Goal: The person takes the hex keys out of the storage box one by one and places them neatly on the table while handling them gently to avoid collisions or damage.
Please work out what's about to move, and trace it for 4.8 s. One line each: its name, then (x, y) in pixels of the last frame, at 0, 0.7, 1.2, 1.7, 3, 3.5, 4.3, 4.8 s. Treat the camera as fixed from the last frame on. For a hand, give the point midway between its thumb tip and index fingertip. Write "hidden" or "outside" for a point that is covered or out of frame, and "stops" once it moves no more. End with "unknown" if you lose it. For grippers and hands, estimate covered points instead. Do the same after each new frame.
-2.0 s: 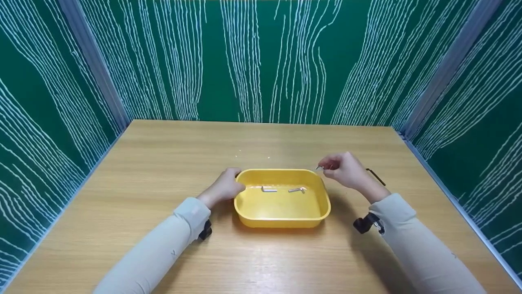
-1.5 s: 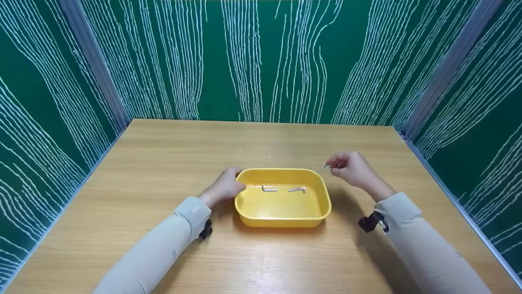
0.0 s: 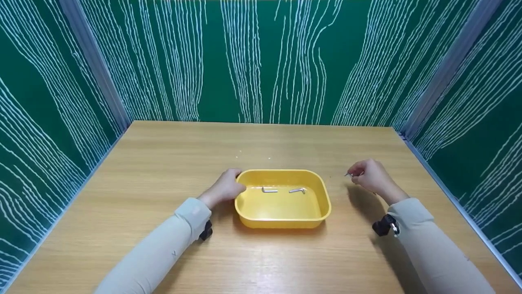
silver hex key: (349, 174) (355, 184) (357, 188) (358, 187) (362, 190) stops
right hand: (361, 176) (367, 184) (371, 188) (369, 187) (358, 167) (348, 164) (330, 164) (320, 171)

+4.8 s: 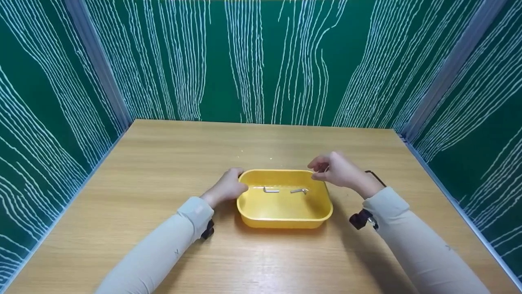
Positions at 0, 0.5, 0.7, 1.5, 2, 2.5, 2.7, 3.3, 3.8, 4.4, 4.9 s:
right hand: (321, 172) (316, 178) (314, 179) (310, 188) (305, 194) (307, 195) (306, 198) (305, 202) (305, 202) (302, 196) (304, 192)

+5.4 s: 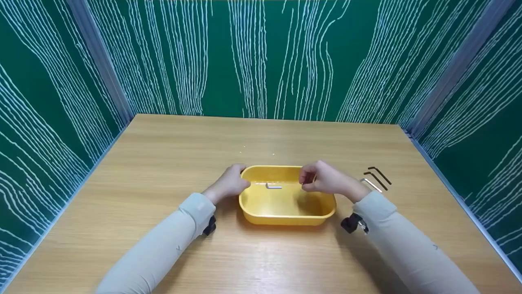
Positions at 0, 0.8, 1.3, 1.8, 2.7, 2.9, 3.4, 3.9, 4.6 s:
silver hex key: (304, 187) (317, 185) (328, 166) (326, 164) (335, 167) (337, 166) (341, 173) (349, 180) (357, 189)
right hand: (312, 186) (322, 176) (329, 170) (337, 171) (342, 170) (345, 168) (352, 174) (360, 181) (368, 188)

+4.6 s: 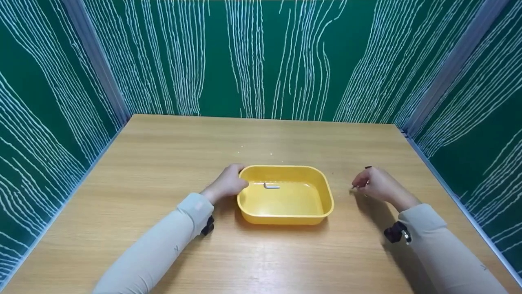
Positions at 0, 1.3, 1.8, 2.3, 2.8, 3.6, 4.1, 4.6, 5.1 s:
right hand: (365, 187) (366, 182) (355, 173) (342, 167) (329, 167) (310, 167) (300, 170) (291, 176) (285, 179)

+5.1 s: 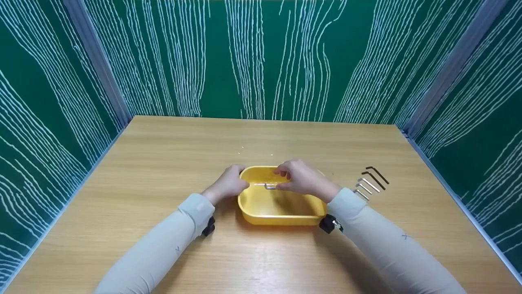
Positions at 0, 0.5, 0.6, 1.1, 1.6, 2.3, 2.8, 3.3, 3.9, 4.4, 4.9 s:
silver hex key: (272, 188) (272, 188) (271, 187) (271, 192) (271, 198) (277, 194) (285, 189) (294, 180) (304, 171) (314, 170) (322, 168)
right hand: (286, 180) (284, 190) (284, 191) (285, 194) (289, 196) (292, 191) (299, 188) (308, 181) (315, 172) (323, 170) (332, 169)

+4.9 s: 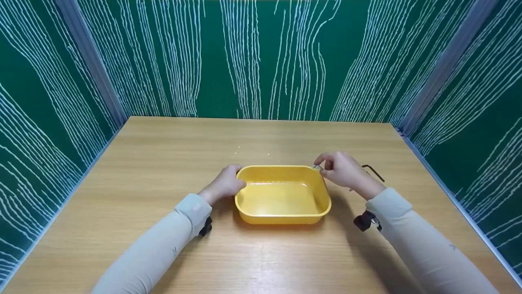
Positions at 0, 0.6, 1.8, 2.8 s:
silver hex key: (318, 167) (329, 169) (343, 190) (351, 194)
right hand: (328, 168) (339, 170) (354, 189) (360, 196)

